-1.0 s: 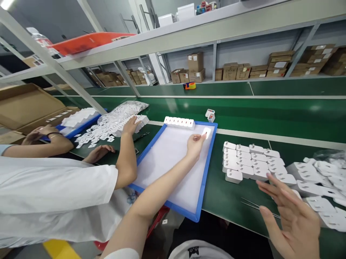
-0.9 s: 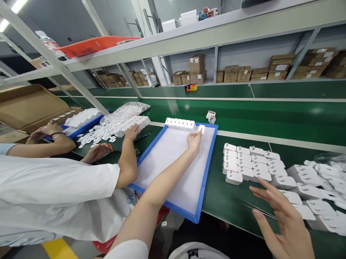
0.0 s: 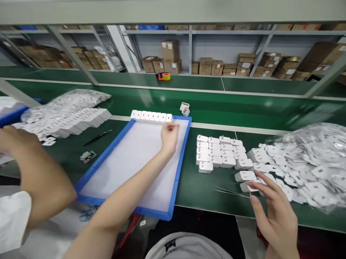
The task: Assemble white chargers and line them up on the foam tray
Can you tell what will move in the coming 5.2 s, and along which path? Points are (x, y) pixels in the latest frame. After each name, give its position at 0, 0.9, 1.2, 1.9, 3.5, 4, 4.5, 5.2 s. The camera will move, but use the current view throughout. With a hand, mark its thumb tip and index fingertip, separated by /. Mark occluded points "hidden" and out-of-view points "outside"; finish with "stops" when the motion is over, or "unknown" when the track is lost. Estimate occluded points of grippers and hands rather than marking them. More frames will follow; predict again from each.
white USB charger body: (205, 167) (211, 178) (211, 183) (205, 186) (211, 175) stops
left hand: (176, 122)/(175, 123) (209, 169)/(212, 169) (212, 170)/(215, 178) (211, 192)/(219, 183) (209, 176)/(213, 166) (210, 176)/(212, 166) (208, 172)/(210, 162) (210, 173)/(213, 168)
right hand: (251, 200)/(249, 188) (220, 199)/(223, 177) (214, 190)/(216, 176) (211, 192)/(213, 183) unknown

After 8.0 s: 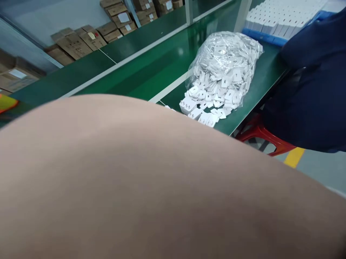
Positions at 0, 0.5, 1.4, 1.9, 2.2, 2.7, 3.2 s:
white USB charger body: hidden hidden (127, 184) (121, 189) (117, 193) (115, 198) (114, 203)
white slotted end cap: hidden hidden (126, 188) (120, 194) (116, 198) (115, 208) (113, 212)

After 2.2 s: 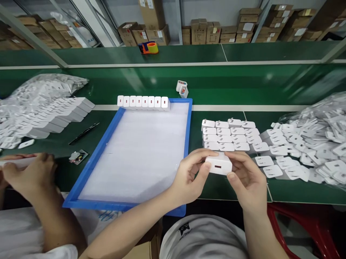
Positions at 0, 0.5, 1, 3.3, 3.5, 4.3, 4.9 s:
white USB charger body: (218, 163) (219, 166) (216, 168) hidden hidden (176, 105) (176, 105)
white USB charger body: (211, 146) (211, 146) (211, 146) (211, 146) (211, 146) (211, 146) (233, 170)
white slotted end cap: (218, 167) (219, 173) (216, 175) hidden hidden (175, 104) (175, 104)
left hand: (211, 163)/(220, 157) (212, 170)/(220, 162) (208, 168)/(218, 164) unknown
right hand: (225, 171)/(226, 155) (221, 175)/(227, 163) (222, 172)/(222, 168) (252, 182)/(248, 172) (255, 184)/(250, 175) (297, 186)/(290, 179) (224, 184)/(233, 157)

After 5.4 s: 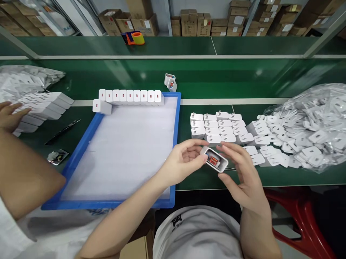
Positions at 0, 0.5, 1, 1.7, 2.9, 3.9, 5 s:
white USB charger body: (215, 159) (217, 165) (219, 165) (211, 170) (219, 172) (212, 156) (217, 160)
left hand: (213, 157)/(210, 147) (217, 167)/(218, 157) (215, 171)/(221, 154) (220, 178)/(222, 156) (226, 193)/(224, 168) (216, 153)/(216, 154) (222, 164)/(220, 157)
right hand: (219, 174)/(221, 150) (224, 172)/(220, 174) (225, 178)/(236, 167) (220, 172)/(216, 158) (225, 180)/(224, 170) (293, 160)/(294, 151) (292, 151)/(294, 148)

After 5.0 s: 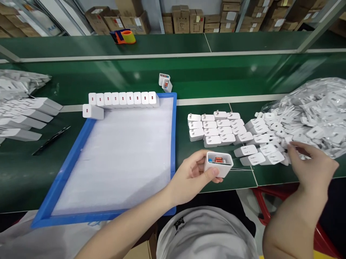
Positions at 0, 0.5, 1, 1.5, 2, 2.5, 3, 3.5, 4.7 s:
white USB charger body: (218, 164) (225, 176) (224, 176) (222, 176) (219, 174) (217, 171) (212, 169) (225, 183) (232, 199)
white slotted end cap: (288, 145) (301, 149) (227, 179) (224, 178) (219, 175) (217, 172) (213, 161) (225, 166) (233, 186)
left hand: (223, 169)/(221, 160) (225, 194)/(232, 169) (225, 191)/(234, 169) (220, 185)/(234, 168) (215, 174)/(227, 167) (215, 167)/(225, 166) (206, 153)/(217, 166) (229, 209)/(228, 170) (231, 218)/(220, 190)
right hand: (291, 148)/(293, 145) (293, 159)/(309, 151) (238, 191)/(225, 186) (232, 188)/(225, 183) (226, 175)/(222, 160) (226, 169)/(219, 164) (217, 177)/(220, 161) (231, 208)/(238, 166) (237, 224)/(240, 187)

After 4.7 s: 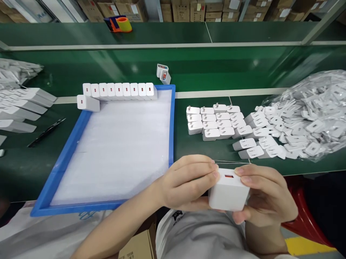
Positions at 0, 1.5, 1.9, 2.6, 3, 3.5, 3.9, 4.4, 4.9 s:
white USB charger body: (229, 189) (232, 182) (228, 177) (230, 176) (230, 174) (209, 147) (158, 89) stops
white slotted end cap: (230, 176) (234, 188) (228, 173) (230, 179) (230, 180) (208, 146) (155, 86) (157, 88) (159, 86)
left hand: (227, 207)/(216, 180) (216, 190)/(215, 192) (216, 192)/(217, 172) (210, 184)/(216, 182) (210, 180)/(215, 183) (200, 161)/(198, 150) (158, 96)/(152, 96) (161, 96)/(161, 99) (161, 101)/(164, 88)
right hand: (233, 212)/(237, 177) (243, 187)/(244, 197) (229, 186)/(239, 177) (239, 178)/(243, 184) (239, 177)/(238, 182) (237, 169)/(260, 163) unknown

